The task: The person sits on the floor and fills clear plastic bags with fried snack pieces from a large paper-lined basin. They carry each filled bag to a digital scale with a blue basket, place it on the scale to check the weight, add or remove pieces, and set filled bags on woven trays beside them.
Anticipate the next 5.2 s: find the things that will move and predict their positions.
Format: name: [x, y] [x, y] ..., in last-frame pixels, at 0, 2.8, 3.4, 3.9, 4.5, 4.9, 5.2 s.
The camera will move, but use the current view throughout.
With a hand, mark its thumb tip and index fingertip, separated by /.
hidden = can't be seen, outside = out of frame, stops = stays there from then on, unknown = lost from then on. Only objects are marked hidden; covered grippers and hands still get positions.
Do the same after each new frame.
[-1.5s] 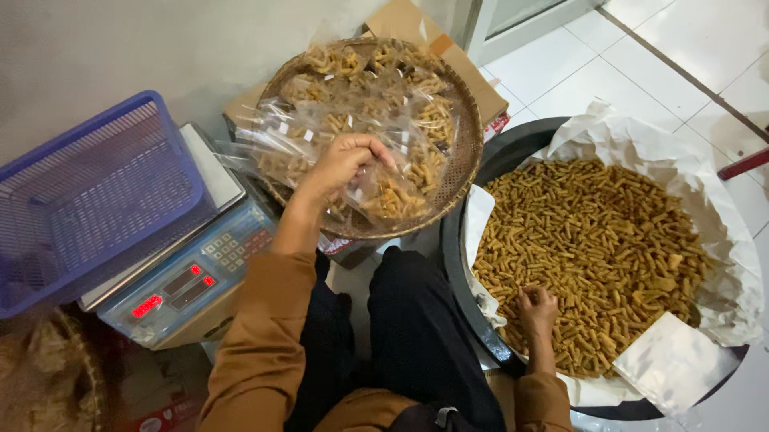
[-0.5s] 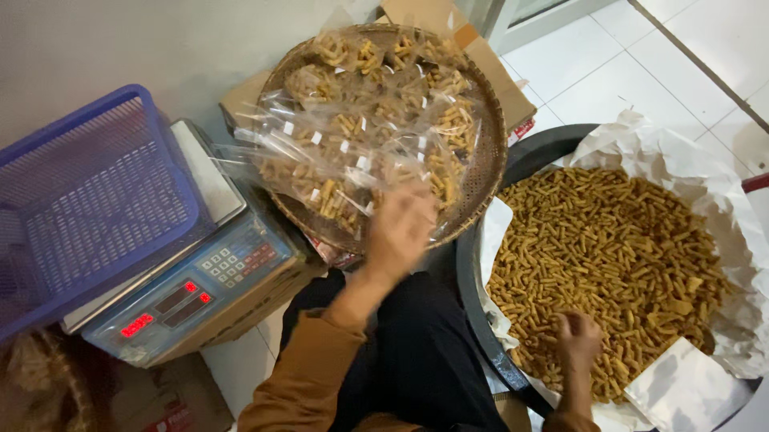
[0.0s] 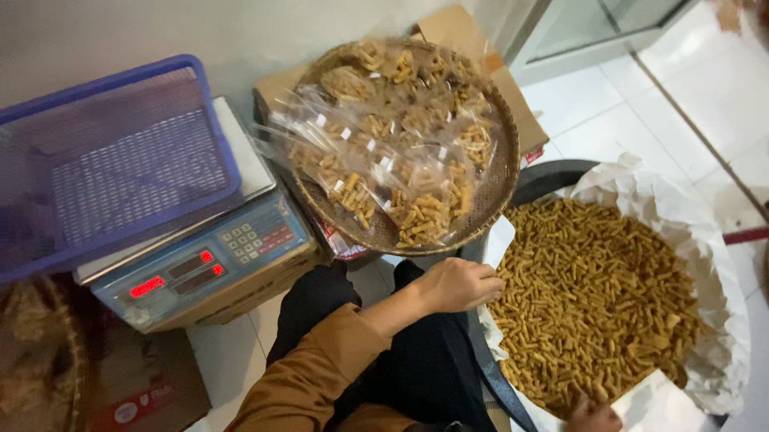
clear bag of fried snacks: [423, 216] [423, 216] [423, 216] [423, 216] [423, 216] [423, 216] [405, 188]
blue plastic basket: [114, 174] [114, 174] [125, 146] [116, 151] stops
left hand: [496, 296]/[497, 285] [167, 354]/[155, 337] [53, 251]/[76, 231] [50, 264]/[62, 246] outside/[4, 274] [27, 318]/[30, 297] [50, 309]/[56, 289]
right hand: [585, 379]/[600, 382] [457, 192]/[467, 187] [254, 170]/[257, 151] [265, 170]/[268, 137] [481, 182]/[486, 169] [455, 173]/[454, 167] [423, 157]/[420, 151]

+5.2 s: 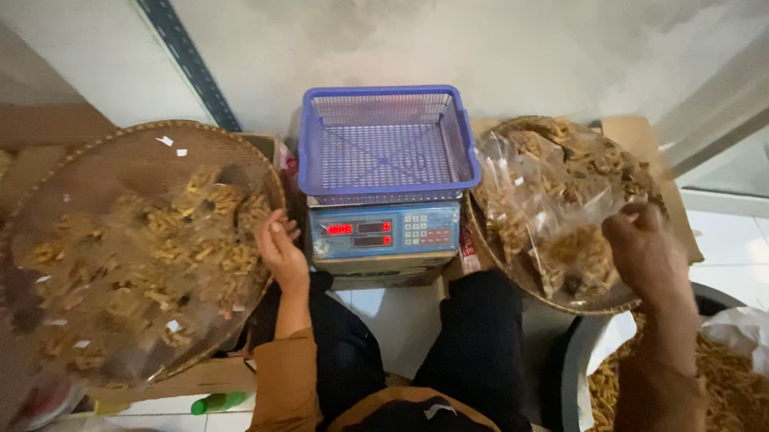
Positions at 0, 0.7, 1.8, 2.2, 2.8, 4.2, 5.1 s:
clear bag of fried snacks: [579, 253] [398, 149] [395, 164] [395, 164] [400, 162] [418, 257] [414, 259]
left hand: [275, 225]/[280, 214] [268, 220]/[275, 209] [270, 226]/[279, 214] [277, 221]/[287, 211] [343, 236]/[354, 234] [393, 252]/[407, 244] [375, 254]/[395, 244]
right hand: [611, 234]/[607, 228] [418, 158]/[410, 147] [571, 281]/[582, 276] [478, 204]/[476, 183] [418, 139]/[423, 134] [457, 294]/[462, 253] [500, 286]/[497, 270]

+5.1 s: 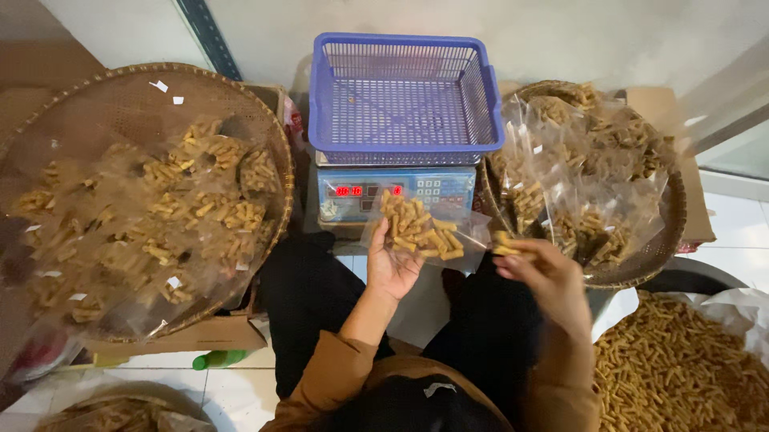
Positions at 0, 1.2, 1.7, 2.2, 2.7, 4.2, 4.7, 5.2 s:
clear bag of fried snacks: [421, 228] [422, 229] [432, 119] [419, 131] [417, 135] [349, 77] [4, 56] [25, 160]
left hand: [383, 220]/[404, 211] [385, 212]/[420, 208] [372, 233]/[417, 241] [392, 242]/[417, 248] [402, 246]/[423, 255] [297, 29]/[302, 37] outside [10, 146]/outside
right hand: [513, 258]/[510, 242] [469, 233]/[468, 220] [458, 60]/[458, 56] [427, 114]/[429, 102] [566, 166]/[584, 152] [559, 196]/[563, 184] unknown

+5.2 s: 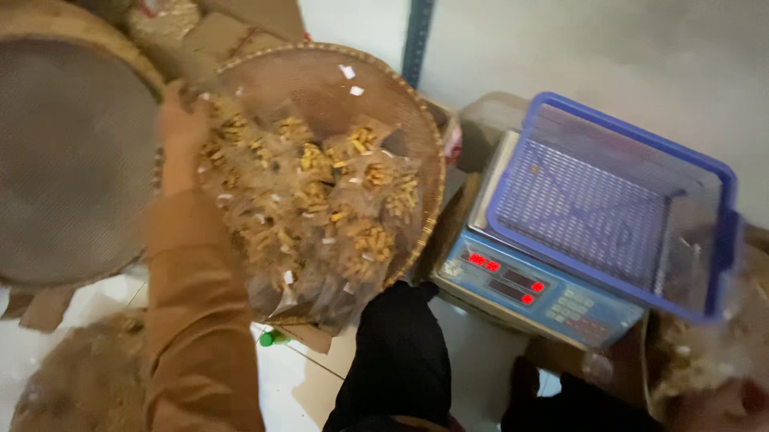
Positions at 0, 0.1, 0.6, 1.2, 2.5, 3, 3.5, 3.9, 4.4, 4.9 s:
clear bag of fried snacks: outside outside outside outside [616, 263] [603, 257] [603, 257] [599, 252] [626, 338] [594, 335]
left hand: [203, 94]/[182, 75] [208, 88]/[173, 56] [461, 306]/[467, 292] [450, 295]/[455, 288] [471, 303]/[474, 295] [438, 269]/[440, 258] [438, 268]/[443, 261] [492, 304]/[506, 306] [584, 288]/[621, 302] [592, 328]/[601, 309]
right hand: [740, 393]/[752, 391] [741, 398]/[753, 397] outside outside [663, 281]/[657, 285] outside/[759, 408] [761, 410]/outside [651, 251]/[663, 249] outside outside/[666, 396]

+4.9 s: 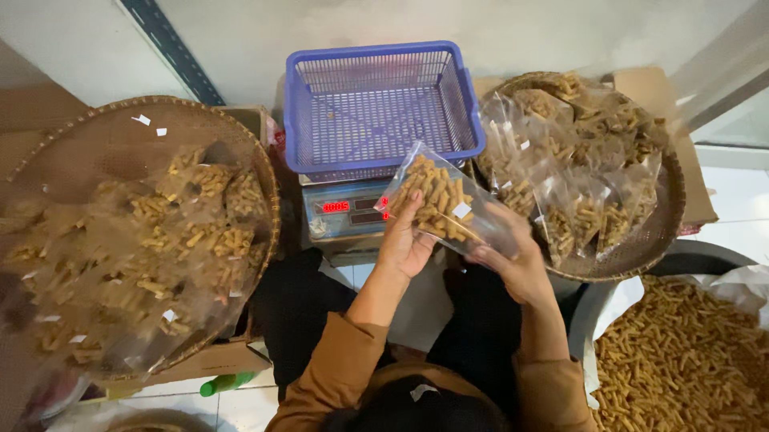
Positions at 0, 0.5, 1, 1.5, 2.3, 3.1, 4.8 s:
clear bag of fried snacks: [437, 202] [423, 207] [417, 208] [416, 212] [396, 136] [403, 141] [220, 58]
pinch of fried snack pieces: hidden [471, 229] [499, 233] hidden hidden hidden hidden
left hand: [417, 193]/[424, 179] [390, 197]/[402, 186] [375, 197]/[392, 190] [371, 195]/[399, 189] [357, 145]/[402, 150] [368, 251]/[386, 253] [181, 30]/[148, 0]
right hand: [477, 249]/[486, 208] [458, 238]/[456, 221] [508, 241]/[501, 228] [668, 300]/[715, 283] [407, 110]/[413, 106] [646, 270]/[652, 271] unknown

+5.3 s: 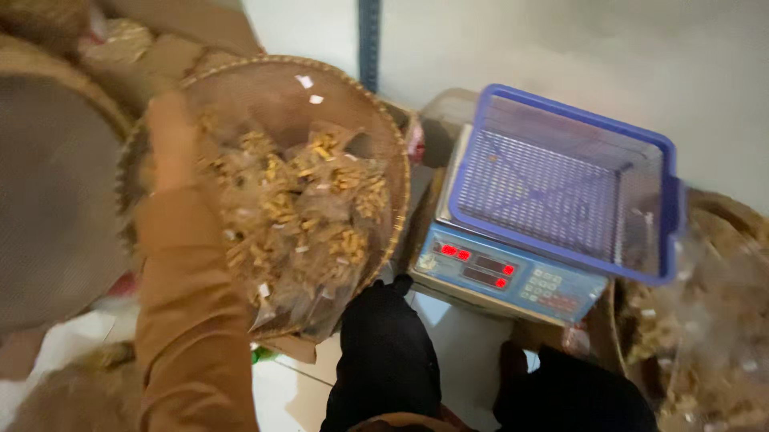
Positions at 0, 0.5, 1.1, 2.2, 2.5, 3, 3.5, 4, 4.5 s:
clear bag of fried snacks: outside outside outside [549, 344] [534, 349] [590, 249] [555, 223] [544, 220] [544, 220]
left hand: [192, 85]/[182, 98] [288, 165]/[285, 158] [461, 315]/[465, 306] [511, 306]/[543, 309] [504, 318]/[522, 301] [479, 329]/[503, 344] [484, 336]/[496, 342] [481, 342]/[486, 344] [480, 347]/[485, 350]

